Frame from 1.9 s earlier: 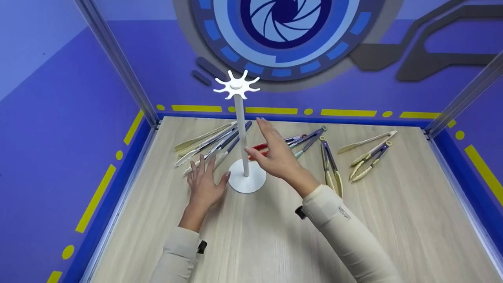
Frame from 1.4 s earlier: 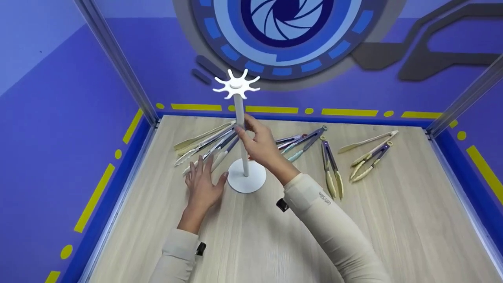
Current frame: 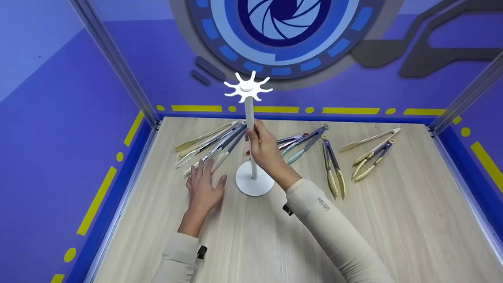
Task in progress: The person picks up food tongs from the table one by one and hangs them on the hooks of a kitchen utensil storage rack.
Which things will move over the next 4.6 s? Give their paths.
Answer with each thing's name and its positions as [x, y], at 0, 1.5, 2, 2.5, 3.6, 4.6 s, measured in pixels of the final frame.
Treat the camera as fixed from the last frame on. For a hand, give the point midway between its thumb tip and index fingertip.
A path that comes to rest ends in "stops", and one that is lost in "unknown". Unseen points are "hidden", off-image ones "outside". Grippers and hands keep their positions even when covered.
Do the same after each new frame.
white utensil rack with hooks: [251, 138] [293, 141] stops
left hand: [222, 171] [219, 175] [222, 176] [221, 176] [227, 178] [234, 169]
right hand: [250, 132] [293, 134] [294, 133] [302, 126] [303, 94] [306, 93]

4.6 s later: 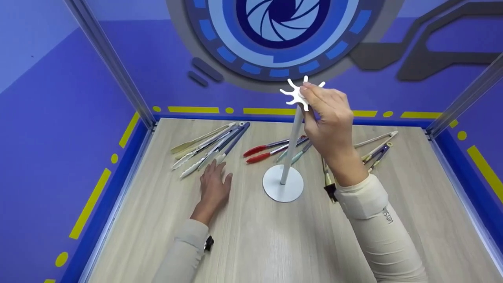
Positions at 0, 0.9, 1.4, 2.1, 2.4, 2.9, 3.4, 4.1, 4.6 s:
navy tongs with gray tips: [229, 144] [229, 143] [233, 145] [234, 144] [235, 145] [236, 145] [236, 143] [243, 134] [256, 129]
left hand: [231, 171] [226, 157] [230, 155] [231, 154] [230, 155] [232, 155] [230, 155] [239, 153] [252, 148]

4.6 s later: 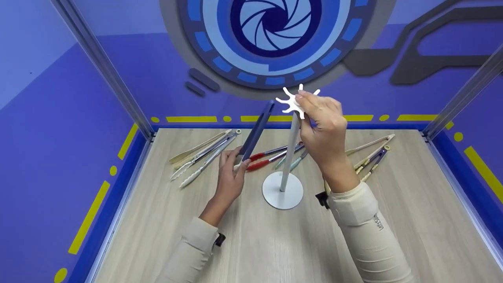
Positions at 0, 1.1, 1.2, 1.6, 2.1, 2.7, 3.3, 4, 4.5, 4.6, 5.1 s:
navy tongs with gray tips: [253, 137] [262, 125] [263, 124] [268, 125] [270, 126] [275, 129] [275, 129] [281, 129] [276, 130] [276, 130] [279, 113]
left hand: [250, 156] [263, 146] [263, 146] [265, 147] [267, 149] [273, 149] [274, 153] [256, 154] [242, 161] [240, 161] [235, 162]
right hand: [299, 104] [300, 104] [300, 104] [300, 104] [300, 104] [300, 105] [302, 104] [300, 106] [297, 106] [296, 106] [294, 95]

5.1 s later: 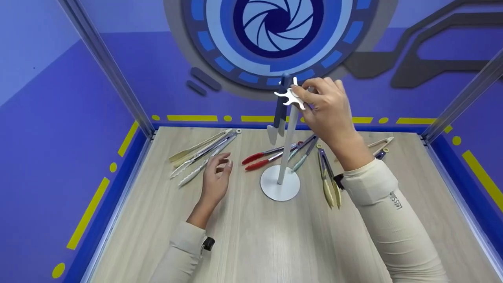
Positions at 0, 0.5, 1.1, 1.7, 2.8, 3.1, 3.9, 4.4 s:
steel tongs with white tips: [204, 156] [204, 156] [204, 156] [204, 156] [208, 153] [212, 156] stops
left hand: [235, 161] [238, 163] [233, 165] [221, 163] [213, 161] stops

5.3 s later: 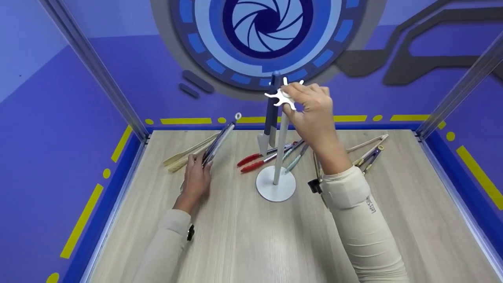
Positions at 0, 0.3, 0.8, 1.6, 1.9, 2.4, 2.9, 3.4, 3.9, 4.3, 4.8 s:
steel tongs with white tips: [215, 146] [214, 137] [226, 132] [242, 134] [242, 133] [245, 133] [249, 135] [258, 136] stops
left hand: [211, 159] [215, 154] [228, 150] [241, 150] [241, 150] [243, 150] [248, 151] [255, 151] [263, 154] stops

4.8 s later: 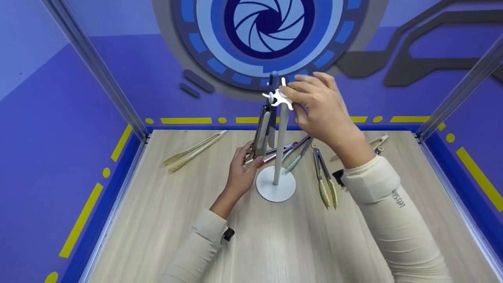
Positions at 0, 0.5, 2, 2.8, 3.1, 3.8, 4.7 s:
steel tongs with white tips: [261, 135] [261, 134] [271, 130] stops
left hand: [262, 152] [263, 153] [238, 170] [215, 153] [207, 149] [207, 158] [207, 159]

